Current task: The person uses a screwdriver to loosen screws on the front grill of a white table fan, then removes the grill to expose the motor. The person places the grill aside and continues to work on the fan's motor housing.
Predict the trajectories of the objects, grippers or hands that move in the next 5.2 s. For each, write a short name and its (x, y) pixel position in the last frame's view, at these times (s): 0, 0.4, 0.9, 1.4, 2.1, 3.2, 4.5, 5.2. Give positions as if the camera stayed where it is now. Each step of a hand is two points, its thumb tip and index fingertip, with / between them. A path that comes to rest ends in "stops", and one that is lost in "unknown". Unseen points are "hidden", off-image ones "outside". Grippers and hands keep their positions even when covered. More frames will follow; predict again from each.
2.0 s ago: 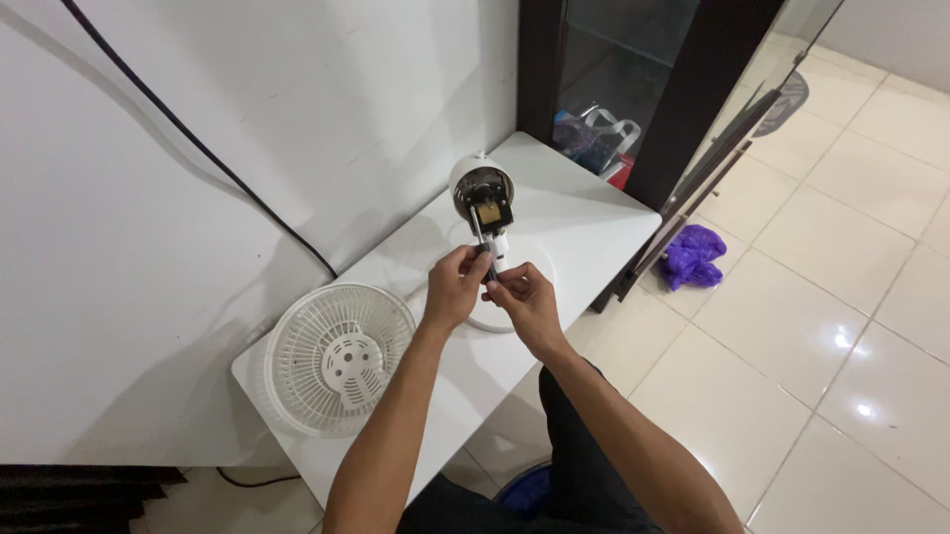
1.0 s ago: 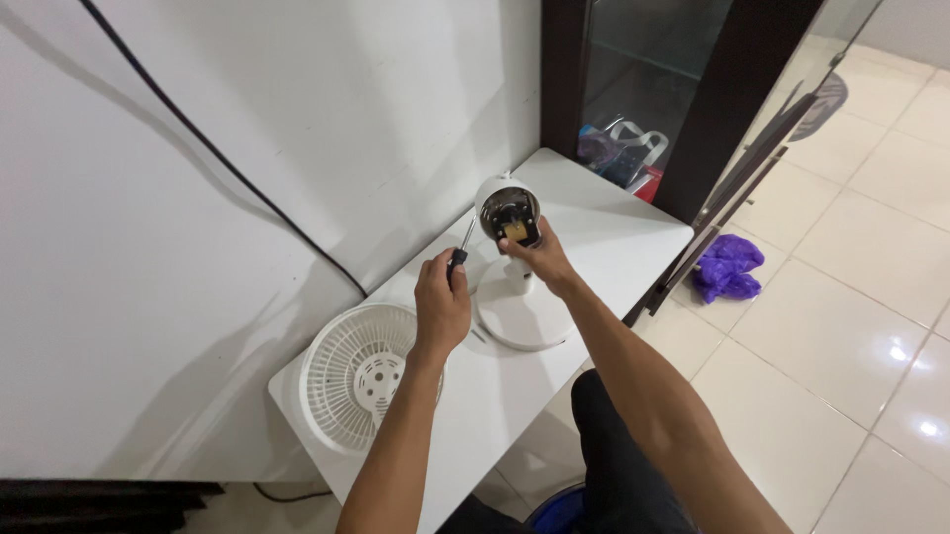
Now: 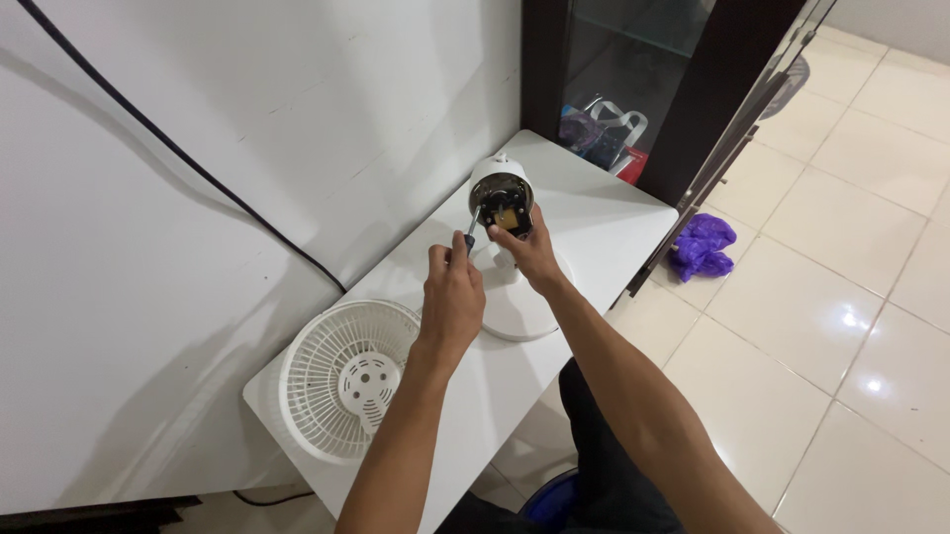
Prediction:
left hand: (470, 266)/(458, 234) (474, 270)/(458, 236) (474, 276)/(459, 234) (475, 280)/(457, 237) (475, 281)/(455, 237) (482, 246)/(474, 251) (475, 258)/(454, 239) (470, 280)/(463, 258)
right hand: (492, 229)/(508, 203) (494, 227)/(507, 208) (496, 227)/(508, 210) (496, 228)/(509, 212) (497, 228)/(511, 213) (499, 239)/(515, 206) (492, 249)/(484, 262) (479, 230)/(466, 239)

